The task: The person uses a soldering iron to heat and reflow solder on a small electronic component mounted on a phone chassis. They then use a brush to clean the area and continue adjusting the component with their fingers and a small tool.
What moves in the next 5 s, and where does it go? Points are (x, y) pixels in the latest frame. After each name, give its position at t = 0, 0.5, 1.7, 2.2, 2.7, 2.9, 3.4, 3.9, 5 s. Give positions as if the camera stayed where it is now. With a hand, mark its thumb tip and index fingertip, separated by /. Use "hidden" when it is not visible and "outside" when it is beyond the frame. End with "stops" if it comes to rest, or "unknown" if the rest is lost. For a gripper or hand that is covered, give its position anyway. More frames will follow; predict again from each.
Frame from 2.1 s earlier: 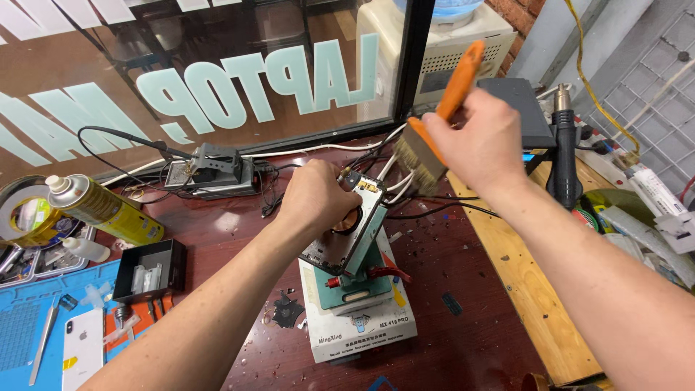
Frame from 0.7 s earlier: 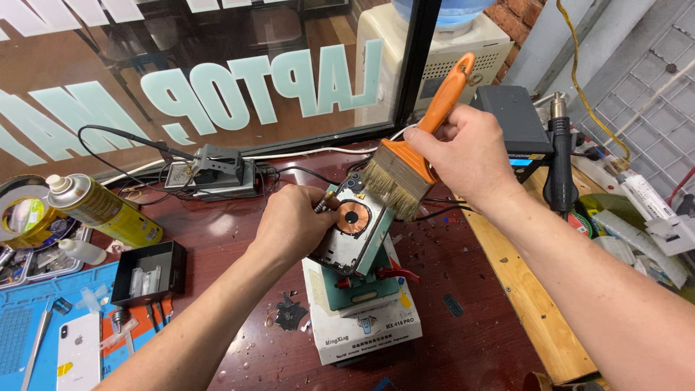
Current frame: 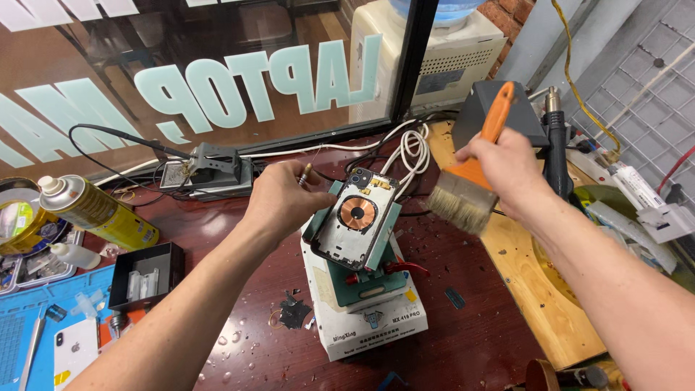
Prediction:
orange-handled paintbrush: (475, 168) (457, 141) (448, 248) (475, 270) stops
thin metal scraper knife: (305, 174) (333, 192) (352, 180) (361, 157) (375, 207) (376, 207) (376, 203) (368, 204) (407, 196)
left hand: (332, 201)/(317, 187) (343, 206)/(340, 202) (345, 142)/(354, 148) (322, 178)/(319, 175) (337, 222)/(334, 212) (339, 221)/(337, 213) (343, 212)/(326, 183) (345, 213)/(334, 191) (342, 207)/(330, 192)
right hand: (466, 147)/(463, 148) (452, 112)/(448, 114) (425, 219)/(429, 199) (371, 176)/(355, 150) (391, 212)/(380, 204) (393, 211)/(382, 202) (375, 210)/(364, 201) (370, 211)/(362, 201) (417, 206)/(408, 193)

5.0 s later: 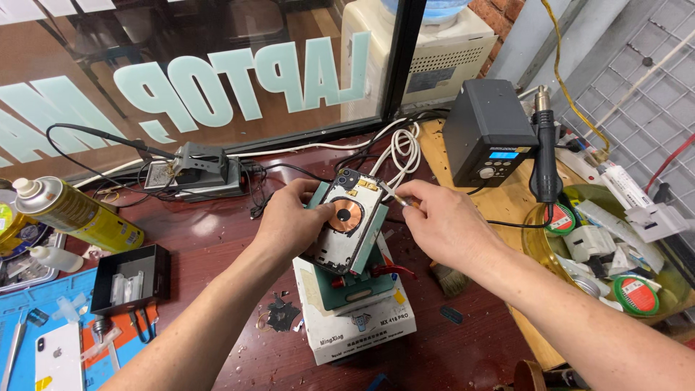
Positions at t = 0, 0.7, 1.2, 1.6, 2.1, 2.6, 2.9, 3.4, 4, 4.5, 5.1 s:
thin metal scraper knife: (396, 197) (388, 197) (402, 213) (384, 196) (385, 198) (386, 193) (386, 192) (385, 191) (382, 190) (383, 187) (401, 177)
left hand: (331, 208)/(319, 192) (365, 188)/(342, 168) (366, 189)/(340, 168) (366, 191)/(337, 167) (367, 190)/(340, 169) (365, 191)/(340, 169) (365, 192)/(339, 169) (364, 191)/(338, 171) (363, 191)/(337, 171) (360, 192)/(334, 171) (364, 192)/(328, 161)
right hand: (406, 207)/(397, 193) (395, 208)/(388, 202) (395, 203)/(385, 200) (392, 207)/(384, 212) (388, 210)/(381, 208) (392, 206)/(390, 206) (395, 204)/(391, 204) (398, 201)/(388, 202) (398, 197)/(387, 199) (401, 192)/(389, 192) (412, 184)/(402, 182)

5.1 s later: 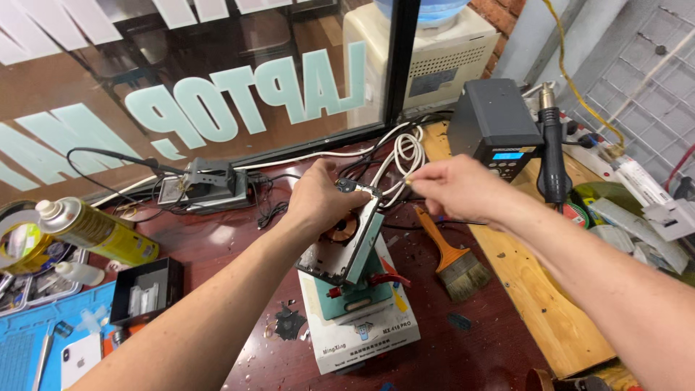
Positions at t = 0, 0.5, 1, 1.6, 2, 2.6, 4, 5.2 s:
thin metal scraper knife: (405, 182) (410, 187) (407, 193) (397, 191) (383, 195) (385, 200) (387, 196) (378, 189)
left hand: (368, 199)/(333, 169) (366, 191)/(372, 187) (334, 148)/(325, 163) (359, 189)/(361, 183) (335, 163)/(337, 161) (349, 182)/(346, 178) (352, 161)/(347, 168) (343, 186)/(343, 180)
right hand: (416, 188)/(406, 187) (423, 198)/(414, 196) (417, 206)/(408, 206) (407, 197)/(407, 204) (394, 202)/(390, 195) (398, 203)/(398, 202) (401, 202)/(402, 199) (391, 189)/(394, 189)

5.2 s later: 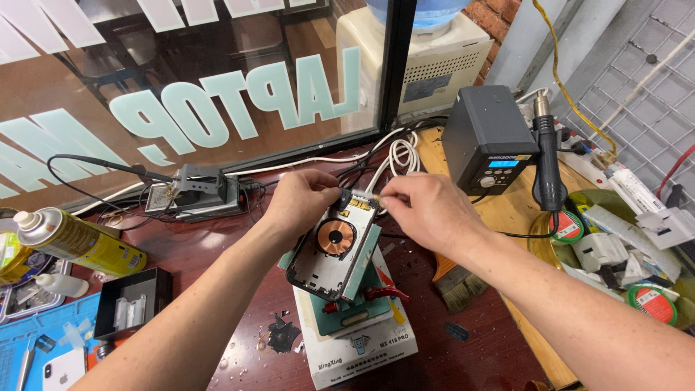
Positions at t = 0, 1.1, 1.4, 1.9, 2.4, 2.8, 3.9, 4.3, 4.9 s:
thin metal scraper knife: (372, 197) (366, 191) (365, 187) (372, 190) (367, 202) (365, 207) (385, 200) (365, 189) (356, 188)
left hand: (336, 193)/(337, 186) (336, 188)/(334, 189) (334, 188)/(344, 188) (337, 192)/(344, 191) (334, 197)/(344, 197) (329, 199)/(342, 197) (332, 213)/(329, 187) (335, 213)/(325, 194) (336, 216)/(323, 191)
right hand: (386, 196)/(389, 196) (380, 198)/(382, 197) (380, 193)/(384, 194) (368, 197)/(376, 203) (368, 206)/(374, 212) (368, 210)/(373, 215) (370, 206)/(371, 198) (349, 200)/(358, 195) (345, 208)/(352, 199)

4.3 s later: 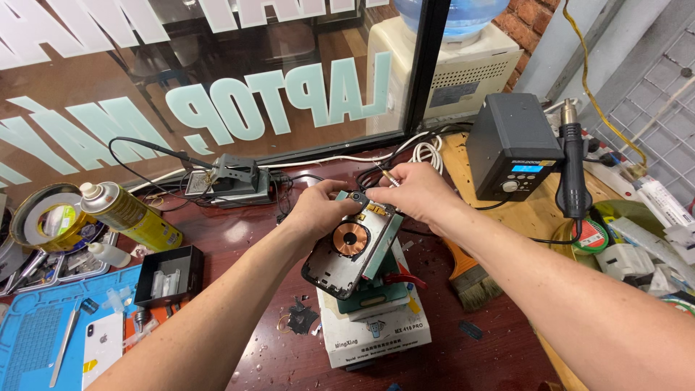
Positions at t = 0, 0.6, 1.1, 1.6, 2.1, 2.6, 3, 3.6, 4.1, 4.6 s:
thin metal scraper knife: (391, 179) (382, 179) (375, 178) (310, 181) (237, 281) (241, 340) stops
dark punch pen with round knob: (140, 319) (140, 319) (140, 319) (140, 319) (140, 319) (140, 319) (198, 257) (267, 183) (379, 169) (373, 166)
left hand: (358, 208)/(349, 191) (359, 211)/(347, 188) (360, 211)/(348, 188) (319, 181)/(333, 192) (239, 254)/(241, 266) (234, 281)/(230, 292) (180, 309)/(172, 312) (275, 208)/(267, 197) (349, 200)/(341, 178) (355, 200)/(355, 190)
right hand: (372, 196)/(381, 192) (367, 204)/(375, 197) (367, 196)/(374, 200) (348, 198)/(347, 188) (273, 248)/(278, 240) (273, 269)/(277, 262) (265, 264)/(267, 261) (311, 169)/(313, 143) (379, 165)/(381, 149) (370, 170)/(374, 160)

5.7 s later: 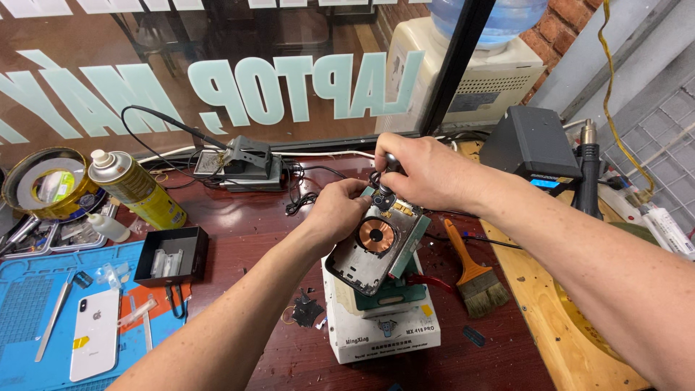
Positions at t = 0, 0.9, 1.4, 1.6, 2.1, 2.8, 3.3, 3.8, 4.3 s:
dark punch pen with round knob: (390, 168) (409, 166) (401, 171) (399, 170) (388, 170) (413, 173) (403, 174) stops
right hand: (383, 180)/(385, 165) (402, 167)/(406, 159) (395, 170)/(398, 160) (393, 175)/(398, 163) (382, 179)/(384, 167) (404, 172)/(409, 165) (395, 177)/(399, 167) (394, 176)/(396, 167) (397, 169)/(400, 166)

